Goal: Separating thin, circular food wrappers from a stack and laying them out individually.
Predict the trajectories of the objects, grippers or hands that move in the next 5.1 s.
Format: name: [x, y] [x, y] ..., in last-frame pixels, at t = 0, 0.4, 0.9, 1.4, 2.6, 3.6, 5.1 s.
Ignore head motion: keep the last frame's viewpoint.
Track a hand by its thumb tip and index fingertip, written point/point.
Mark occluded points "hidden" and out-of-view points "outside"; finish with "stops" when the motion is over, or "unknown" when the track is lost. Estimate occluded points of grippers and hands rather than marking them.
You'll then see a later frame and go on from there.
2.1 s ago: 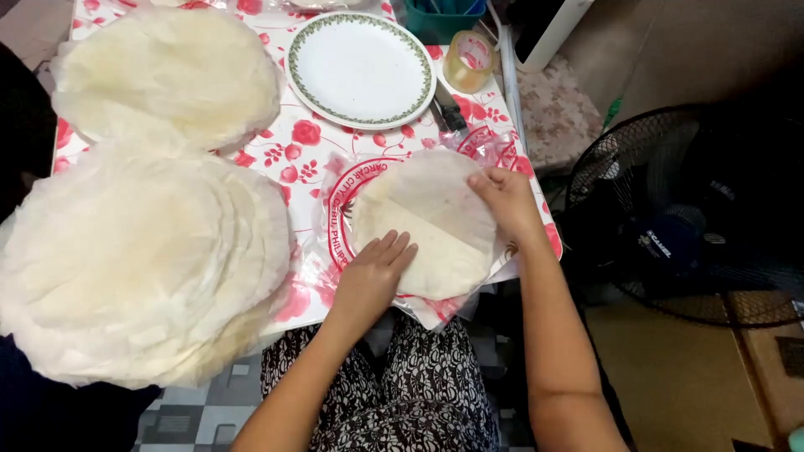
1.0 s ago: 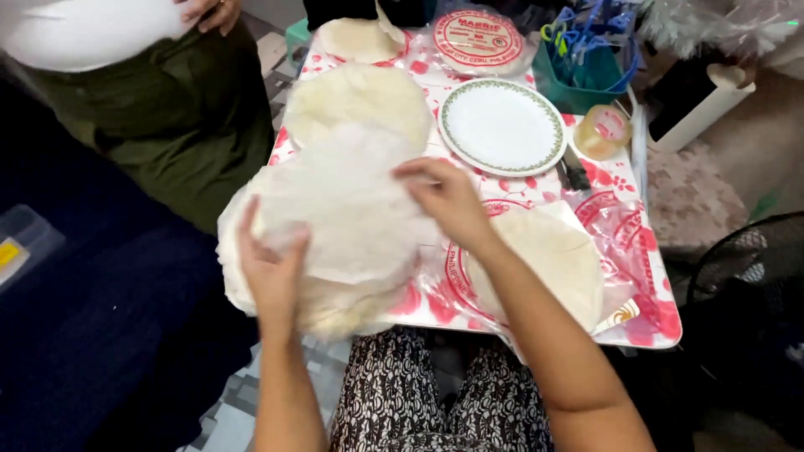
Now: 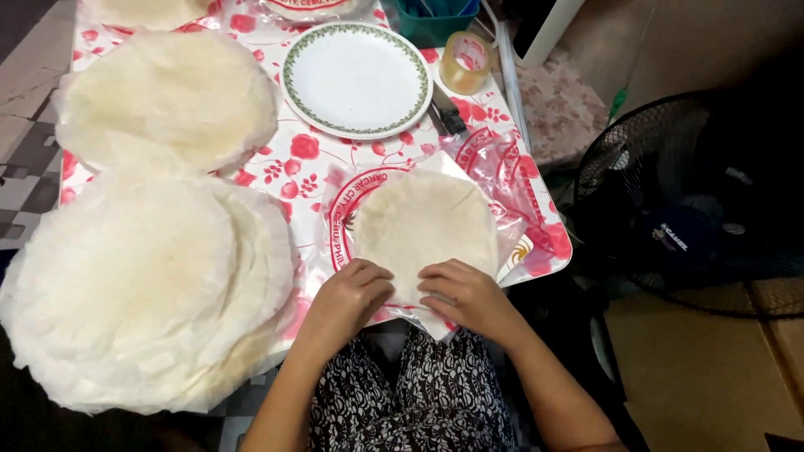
left hand: [390, 292]/[389, 294] [388, 296]/[385, 302] [387, 301]/[382, 309] [383, 305]/[383, 310] [374, 299]/[382, 301] [373, 300]/[381, 302] [381, 303]/[385, 300]
right hand: [422, 300]/[418, 290] [409, 298]/[409, 290] [403, 299]/[405, 290] [400, 299]/[402, 289] [401, 295]/[400, 292] [414, 298]/[411, 287] [404, 295]/[404, 287]

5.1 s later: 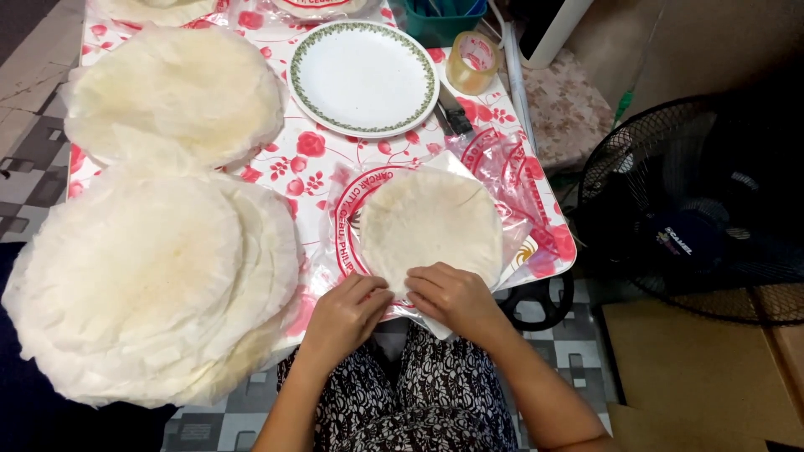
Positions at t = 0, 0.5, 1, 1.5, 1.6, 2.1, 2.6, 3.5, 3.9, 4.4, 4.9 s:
left hand: [385, 301]/[389, 298] [381, 300]/[386, 297] [381, 299]/[385, 297] [381, 299]/[389, 294] [386, 296]/[392, 289] [395, 288]/[396, 284] [390, 293]/[390, 291] stops

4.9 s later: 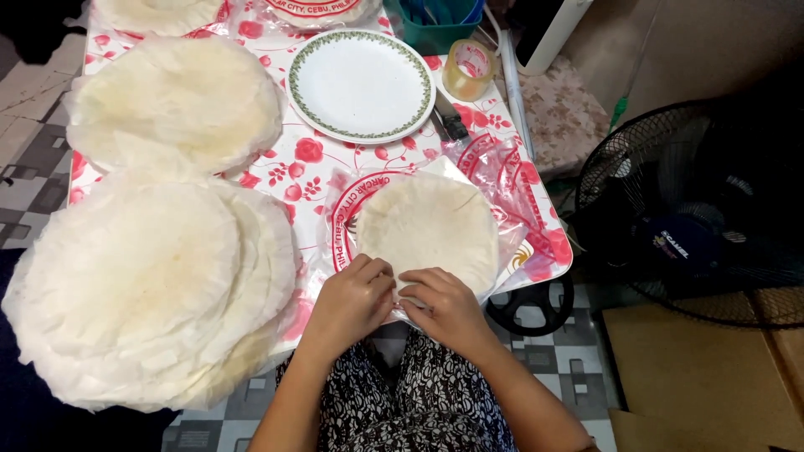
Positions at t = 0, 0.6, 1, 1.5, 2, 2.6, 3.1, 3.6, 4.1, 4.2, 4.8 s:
thin round food wrapper: [427, 239] [427, 239] [425, 238] [421, 237] [423, 230] [431, 222] [485, 193] [403, 238] [414, 249] [411, 249] [418, 221]
left hand: [387, 295]/[387, 292] [389, 296]/[387, 289] [379, 284]/[383, 278] [391, 284]/[393, 282] [416, 298]/[416, 289] [437, 305]/[424, 263] [440, 311]/[429, 267] [316, 233]/[365, 216] [348, 256]/[374, 246] [353, 260]/[378, 249] [386, 273]/[384, 260]
right hand: [401, 301]/[400, 296] [400, 299]/[400, 299] [400, 294]/[407, 296] [405, 289]/[407, 288] [426, 275]/[420, 266] [454, 240]/[456, 243] [523, 199]/[525, 195] [474, 272]/[440, 283] [444, 257]/[435, 247] [393, 292]/[392, 269] [437, 236]/[431, 233]

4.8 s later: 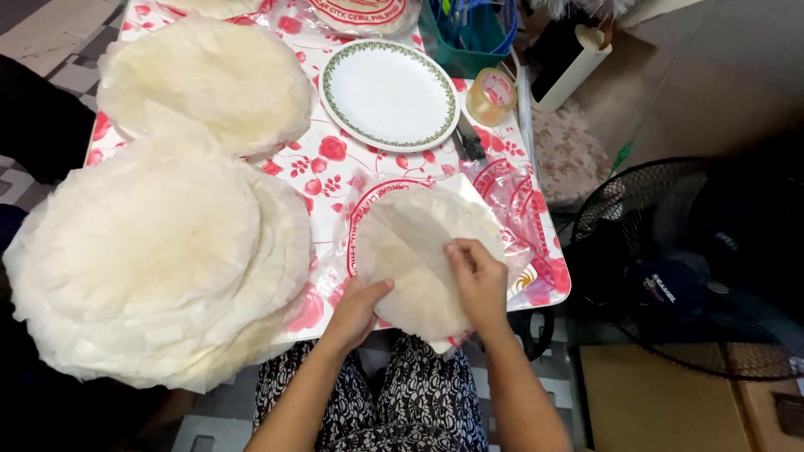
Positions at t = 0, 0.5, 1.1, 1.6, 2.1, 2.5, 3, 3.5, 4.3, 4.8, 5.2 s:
thin round food wrapper: [433, 232] [432, 226] [515, 173] [387, 185] [180, 197] [170, 225] stops
thin round food wrapper: [408, 286] [406, 280] [410, 266] [428, 274] [437, 245] [426, 264] [435, 242] [443, 250] [435, 240] stops
left hand: [398, 278]/[395, 265] [397, 271]/[390, 269] [376, 264]/[378, 265] [384, 261]/[379, 243] [381, 270]/[378, 244] [366, 266]/[379, 255] [394, 265]/[398, 240] [415, 268]/[381, 224] [432, 291]/[390, 238] [439, 294]/[408, 245] [437, 293]/[404, 242]
right hand: [453, 249]/[448, 245] [451, 240]/[458, 222] [544, 161]/[547, 164] [377, 171]/[355, 159] [196, 153]/[203, 125] [371, 305]/[377, 266] [436, 287]/[433, 289] [460, 275]/[473, 269] [438, 313]/[434, 290] [450, 293]/[444, 294] [442, 307]/[437, 294]

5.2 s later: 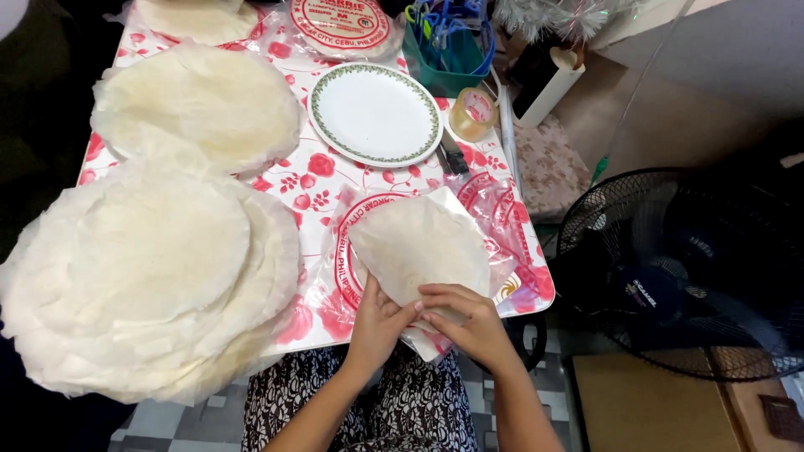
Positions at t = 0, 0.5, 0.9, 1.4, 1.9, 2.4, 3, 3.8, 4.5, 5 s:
thin round food wrapper: [420, 256] [421, 255] [418, 260] [476, 175] [180, 243] [158, 255] stops
thin round food wrapper: hidden hidden hidden [414, 265] [419, 263] [419, 263] [430, 258] [418, 253] [402, 276] [412, 273]
left hand: [421, 303]/[389, 254] [406, 301]/[356, 251] [393, 315]/[348, 247] [378, 301]/[378, 264] [391, 307]/[387, 269] [379, 301]/[364, 255] [381, 277]/[370, 254] [385, 297]/[395, 290] [429, 332]/[425, 310] [347, 286]/[348, 265]
right hand: [426, 317]/[420, 304] [445, 298]/[442, 304] [401, 326]/[409, 298] [532, 210]/[529, 204] [149, 349]/[134, 309] [404, 318]/[393, 288] [496, 267]/[496, 253] [494, 267]/[528, 250] [420, 302]/[443, 259] [443, 275]/[437, 250]

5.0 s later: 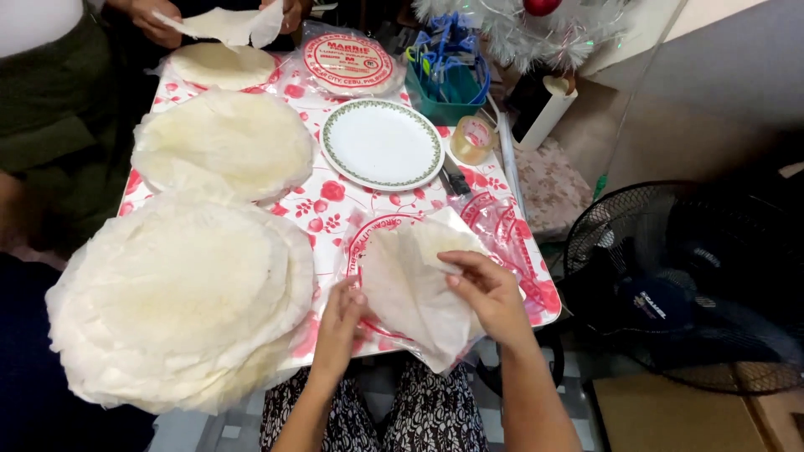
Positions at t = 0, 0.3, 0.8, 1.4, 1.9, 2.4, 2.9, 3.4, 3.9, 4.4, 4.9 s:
thin round food wrapper: [377, 295] [371, 303] [376, 294] [317, 252] [171, 282] hidden hidden hidden hidden hidden hidden
thin round food wrapper: [421, 286] [408, 286] [438, 270] [481, 267] [412, 240] [182, 225] [187, 271] stops
left hand: [361, 296]/[360, 279] [383, 318]/[390, 306] [359, 300]/[371, 288] [302, 261]/[300, 224] [127, 296]/outside [9, 276]/[12, 239] [163, 317]/[97, 306] [387, 312]/[392, 298] [386, 310]/[386, 304] [382, 310]/[383, 306] [388, 311]/[383, 288]
right hand: [448, 282]/[442, 259] [391, 352]/[410, 288] [469, 276]/[466, 273] [502, 264]/[506, 251] [401, 243]/[405, 247] [226, 199]/[240, 154] [437, 271]/[432, 264] [401, 328]/[404, 307] [403, 325]/[408, 303] [410, 310]/[411, 310] [492, 285]/[497, 284]

